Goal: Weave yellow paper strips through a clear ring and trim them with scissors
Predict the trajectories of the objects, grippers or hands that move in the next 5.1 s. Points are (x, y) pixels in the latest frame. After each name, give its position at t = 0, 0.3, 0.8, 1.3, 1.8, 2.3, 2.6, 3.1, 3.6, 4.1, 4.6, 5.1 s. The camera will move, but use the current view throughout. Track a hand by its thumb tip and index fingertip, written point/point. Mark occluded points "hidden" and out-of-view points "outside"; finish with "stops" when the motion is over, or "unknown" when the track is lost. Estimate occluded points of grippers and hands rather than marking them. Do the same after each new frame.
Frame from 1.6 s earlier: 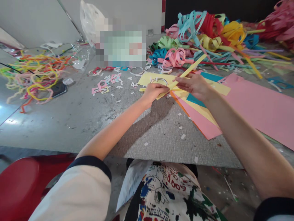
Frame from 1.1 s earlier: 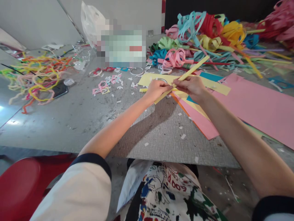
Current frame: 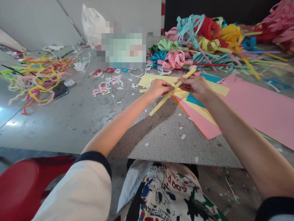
yellow paper strip: (174, 90) (174, 90) (180, 85) (185, 75) (187, 71) (192, 64) (197, 60) (189, 57) (165, 66) (173, 57) (169, 85) (168, 90)
clear ring: (158, 83) (158, 83) (158, 83) (158, 83) (158, 83) (158, 83) (158, 83) (158, 83) (160, 83) (155, 74) (156, 69) (162, 84)
left hand: (177, 87)/(173, 91) (177, 89)/(174, 91) (179, 89)/(175, 92) (182, 85)/(175, 90) (180, 86)/(175, 92) (180, 83)/(175, 91) (180, 86)/(176, 91) (160, 92)/(164, 90) (158, 92)/(161, 93) (157, 81)/(159, 83) (160, 79)/(163, 81) (161, 93)/(165, 94)
right hand: (178, 78)/(179, 79) (184, 75)/(182, 76) (175, 80)/(178, 80) (172, 81)/(176, 81) (174, 77)/(176, 80) (174, 77)/(175, 80) (175, 75)/(174, 79) (177, 79)/(180, 81) (175, 82)/(179, 83) (179, 73)/(181, 76) (168, 85)/(171, 85) (170, 92)/(173, 89)

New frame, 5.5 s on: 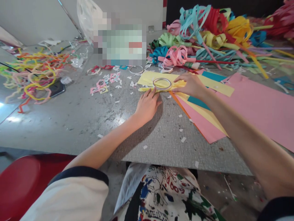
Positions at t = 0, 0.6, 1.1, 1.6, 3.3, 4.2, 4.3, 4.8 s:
yellow paper strip: (168, 88) (170, 86) (181, 67) (169, 84) (162, 83) (161, 78) (160, 77) (160, 87)
white-handled scissors: hidden hidden hidden hidden hidden (180, 69) (180, 69) (188, 78)
left hand: (158, 101)/(161, 94) (165, 98)/(161, 90) (167, 91)/(167, 87) (170, 81)/(169, 88) (162, 86)/(163, 89) (160, 84)/(163, 85) stops
right hand: (171, 92)/(173, 86) (182, 84)/(179, 83) (187, 76)/(186, 76) (170, 90)/(169, 91) unknown

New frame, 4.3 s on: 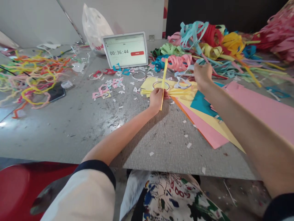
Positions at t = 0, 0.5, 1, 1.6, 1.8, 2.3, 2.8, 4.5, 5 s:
yellow paper strip: (164, 84) (163, 93) (164, 82) (166, 83) (166, 83) (166, 83) (164, 82) (161, 74) (160, 61)
white-handled scissors: (183, 77) (192, 86) (184, 98) (184, 98) (184, 98) (184, 98) (183, 97) hidden (185, 95)
pink paper flower with red stem: (178, 63) (178, 63) (178, 63) (171, 71) (174, 68) stops
left hand: (162, 90)/(165, 92) (162, 90)/(166, 91) (162, 91)/(165, 92) (164, 92)/(167, 93) (164, 92)/(167, 93) (164, 91)/(167, 93) (165, 90)/(167, 92) (169, 85)/(166, 78) (169, 86)/(169, 75)
right hand: (195, 66)/(190, 70) (199, 81)/(201, 78) unknown

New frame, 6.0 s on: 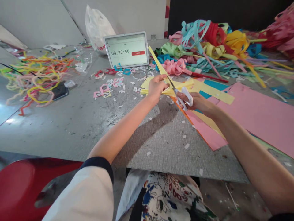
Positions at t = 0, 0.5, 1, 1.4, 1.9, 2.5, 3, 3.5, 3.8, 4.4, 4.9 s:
yellow paper strip: (160, 68) (163, 69) (162, 69) (164, 71) (164, 69) (163, 71) (165, 74) (164, 75) (164, 73) (165, 77) (165, 79)
right hand: (171, 93)/(184, 104) (169, 98)/(184, 107) (170, 102)/(183, 108) (172, 97)/(184, 106) (172, 98)/(185, 105) (171, 100)/(184, 106) (173, 92)/(182, 105) (168, 93)/(178, 101) (168, 94)/(182, 103) (168, 93)/(180, 101) (169, 96)/(180, 103)

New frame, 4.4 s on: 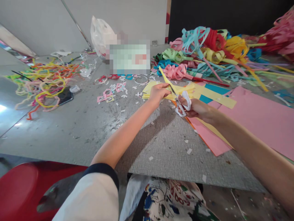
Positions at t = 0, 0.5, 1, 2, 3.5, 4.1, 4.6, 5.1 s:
yellow paper strip: (167, 82) (167, 84) (170, 85) (173, 91) (175, 94) stops
left hand: (170, 94)/(172, 86) (171, 94)/(171, 86) (174, 95)/(174, 86) (171, 93)/(172, 83) (172, 93)/(173, 83) (171, 94)/(174, 83) (170, 92)/(173, 82) (172, 90)/(170, 79)
right hand: (170, 98)/(181, 106) (171, 101)/(181, 108) (173, 97)/(186, 108) (172, 98)/(187, 109) (173, 99)/(190, 107) stops

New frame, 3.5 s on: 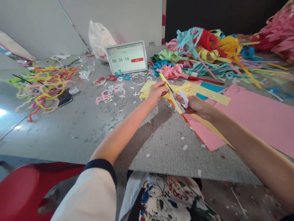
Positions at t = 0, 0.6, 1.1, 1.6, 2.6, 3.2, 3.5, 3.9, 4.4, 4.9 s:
yellow paper strip: (171, 93) (171, 94) (172, 93) (171, 94) (166, 91) (166, 94) (167, 93) (172, 97) (173, 100) (174, 101)
left hand: (168, 92)/(169, 83) (167, 93)/(170, 82) (167, 91)/(169, 82) (168, 90)/(167, 79) (162, 89)/(161, 76) (164, 90)/(163, 79) (163, 88)/(162, 78) (166, 92)/(167, 82) (167, 94)/(169, 84) (168, 94)/(170, 85)

